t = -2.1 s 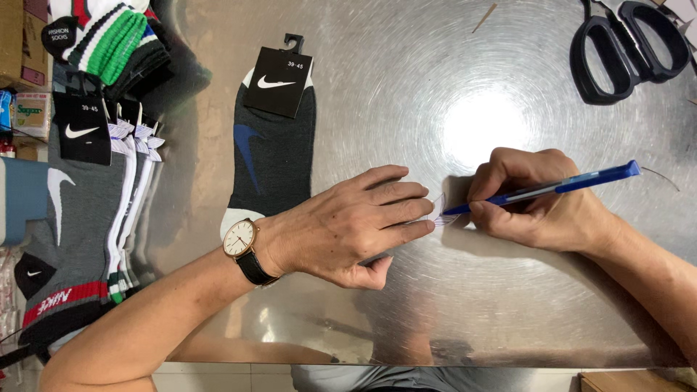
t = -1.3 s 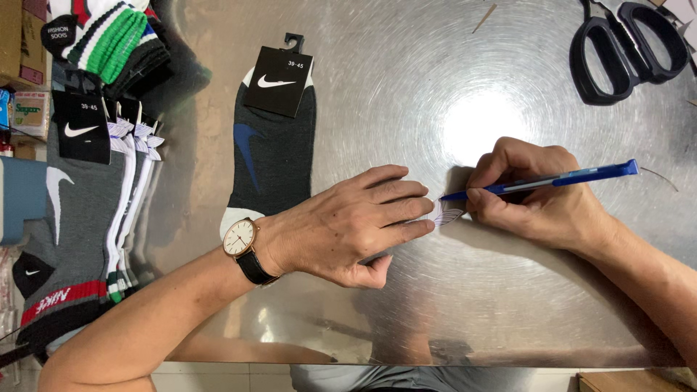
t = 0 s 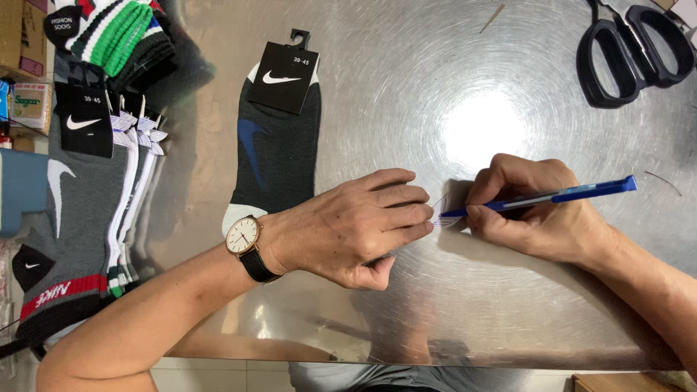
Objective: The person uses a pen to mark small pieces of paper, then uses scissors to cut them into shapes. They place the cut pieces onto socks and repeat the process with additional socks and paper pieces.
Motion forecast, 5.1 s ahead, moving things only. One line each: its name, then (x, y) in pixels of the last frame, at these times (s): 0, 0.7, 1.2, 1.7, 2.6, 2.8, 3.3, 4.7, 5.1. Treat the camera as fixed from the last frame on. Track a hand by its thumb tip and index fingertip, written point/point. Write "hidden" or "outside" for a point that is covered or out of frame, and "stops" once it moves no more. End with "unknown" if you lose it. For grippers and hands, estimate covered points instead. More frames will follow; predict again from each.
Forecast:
blue ballpoint pen: (538, 199) (538, 205) (530, 200) (533, 200) (533, 198) (533, 197) (532, 210) (547, 187) (527, 189)
right hand: (473, 214)/(483, 213) (471, 231)/(482, 225) (468, 216)/(478, 213) (471, 214)/(483, 213) (467, 212)/(477, 207) (468, 209)/(477, 204) (469, 226)/(479, 218) (478, 198)/(488, 195) (467, 209)/(476, 200)

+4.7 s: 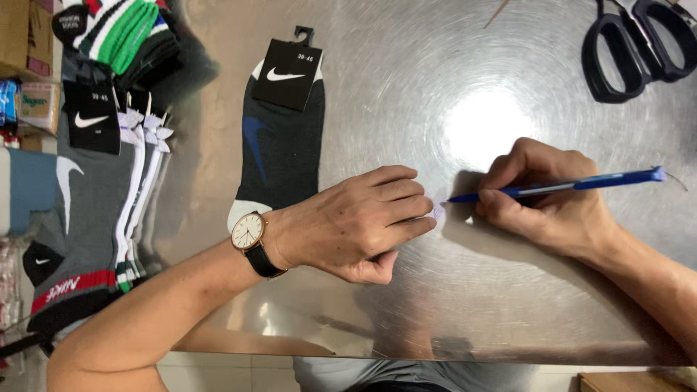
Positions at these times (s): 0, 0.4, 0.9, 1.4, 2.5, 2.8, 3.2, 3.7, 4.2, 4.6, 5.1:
blue ballpoint pen: (555, 187) (531, 188) (531, 195) (531, 192) (528, 193) (525, 194) (525, 194) (530, 188) (540, 124) (550, 94) (550, 94)
leaf-shaped white paper cutout: (439, 211) (440, 209) (442, 207) (441, 207) (439, 204) (438, 202) (437, 201) (438, 199) (434, 209) (460, 261) (482, 306)
left hand: (382, 249)/(427, 225) (389, 245)/(429, 226) (387, 244)/(431, 224) (386, 243)/(429, 226) (380, 241)/(425, 223) (381, 240)/(426, 222) (380, 240)/(424, 222) (381, 239)/(424, 222) (403, 239)/(372, 242) (419, 236)/(403, 217) (424, 234)/(407, 214)
right hand: (486, 197)/(495, 194) (474, 208)/(483, 199) (474, 219)/(485, 213) (474, 211)/(483, 206) (472, 212)/(481, 207) (470, 218)/(479, 212) (469, 218)/(480, 212) (474, 212)/(482, 207) (484, 140)/(488, 109) (482, 238)/(474, 200) (493, 312)/(493, 303)

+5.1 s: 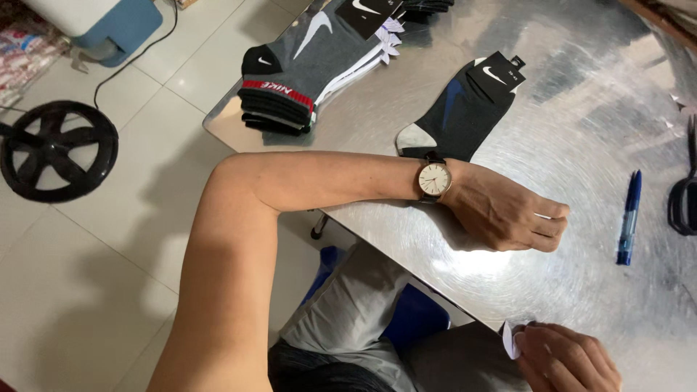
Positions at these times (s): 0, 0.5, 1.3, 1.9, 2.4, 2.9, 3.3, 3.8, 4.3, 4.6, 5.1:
leaf-shaped white paper cutout: (510, 340) (522, 248) (544, 82) (530, 86) (527, 90) (530, 89) (531, 93) (536, 95) (548, 58) (556, 33) outside
dark Nike socks with blue swoosh: (466, 115) (466, 115) (466, 115) (468, 138) (469, 142) (473, 145) (473, 144) (469, 128) (468, 119) (471, 121) (476, 5)
left hand: (526, 243)/(519, 222) (528, 244)/(521, 218) (540, 223)/(537, 209) (533, 95)/(529, 80) (527, 88)/(525, 76) (538, 87)/(521, 95) (537, 88)/(520, 99) (522, 93)/(511, 98) (534, 120)/(512, 109) (549, 98)/(537, 76) (388, 117)/(388, 98)
right hand: (517, 350)/(524, 340) (634, 249)/(639, 260) (554, 81)/(559, 71) (570, 79)/(568, 78) (569, 84)/(567, 86) (572, 80)/(571, 82) (575, 78)/(571, 84) (572, 78)/(571, 81) (546, 76)/(558, 70) (562, 67)/(575, 58) outside

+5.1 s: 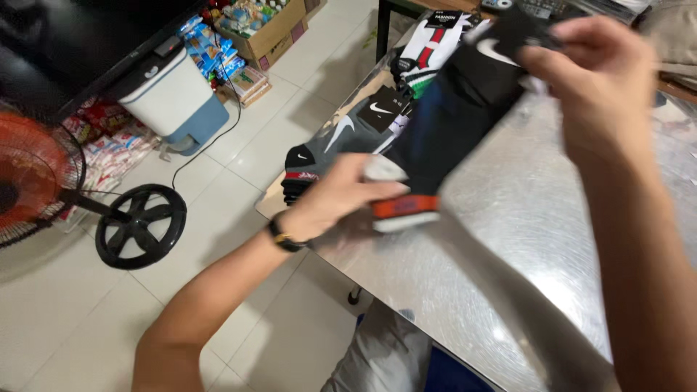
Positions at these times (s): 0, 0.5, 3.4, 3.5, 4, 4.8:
leaf-shaped white paper cutout: (534, 83) (450, 120) stops
dark Nike socks with blue swoosh: (457, 114) (381, 145) (388, 152) stops
black Gucci socks: hidden hidden hidden outside (626, 178) (626, 178)
left hand: (398, 191)/(399, 178) (349, 184)/(333, 152) (608, 235)/(584, 226) (606, 234)/(584, 226) (619, 286)/(625, 265) (666, 212)/(642, 210)
right hand: (532, 60)/(549, 47) (454, 105)/(472, 92) unknown

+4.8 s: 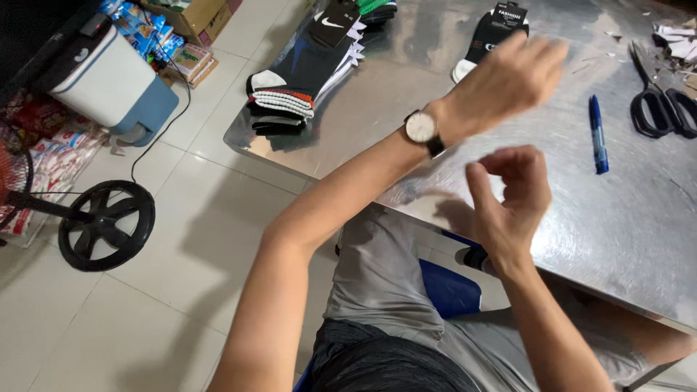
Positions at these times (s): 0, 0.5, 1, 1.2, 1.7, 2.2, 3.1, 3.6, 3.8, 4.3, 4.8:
black-handled scissors: (656, 95) (656, 95) (656, 95) (656, 95) (656, 95) (656, 95) (656, 95) (656, 95) (696, 101) outside outside
small rectangular card piece: hidden hidden hidden hidden hidden outside (595, 116) (588, 106) (593, 110) (583, 103) (589, 119)
left hand: (556, 74)/(538, 77) outside outside outside/(564, 3) (569, 153)/(589, 124) (549, 123)/(554, 79) (592, 118)/(599, 122) (573, 114)/(603, 98) (575, 119)/(604, 105) (582, 118)/(601, 95) (584, 119)/(598, 107)
right hand: (460, 167)/(487, 146) (442, 163)/(464, 142) (464, 155)/(477, 132) (462, 153)/(475, 127) outside outside (645, 132)/(652, 118) (672, 140)/(691, 117) outside outside (667, 122)/(688, 97)

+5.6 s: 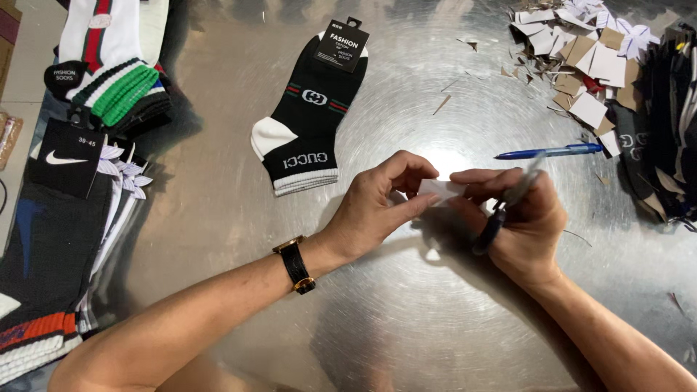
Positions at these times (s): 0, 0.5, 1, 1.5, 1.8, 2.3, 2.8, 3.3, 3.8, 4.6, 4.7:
black-handled scissors: (510, 199) (511, 202) (495, 206) (493, 200) (501, 186) (493, 191) (488, 199) (509, 213) (508, 198) (528, 199) (520, 207)
small rectangular card piece: (440, 192) (445, 194) (444, 200) (438, 206) (447, 208) (439, 207) (446, 206) (452, 202) (450, 202) (440, 151) (446, 150)
left hand: (435, 200)/(436, 174) (436, 207)/(444, 191) (436, 213)/(443, 198) (438, 218)/(438, 210) (437, 212)/(443, 208) (434, 210)/(441, 206) (440, 215)/(446, 211) (438, 204)/(437, 202) (438, 205)/(447, 199) (434, 157)/(441, 142) (436, 158)/(443, 142)
right hand: (461, 204)/(487, 186) (463, 210)/(488, 188) (463, 209)/(483, 187) (463, 210)/(476, 191) (466, 206)/(474, 188) (460, 207)/(471, 193) (461, 208)/(473, 193) (483, 204)/(500, 196) (473, 210)/(493, 197) (521, 243)/(480, 193) (515, 251)/(472, 197)

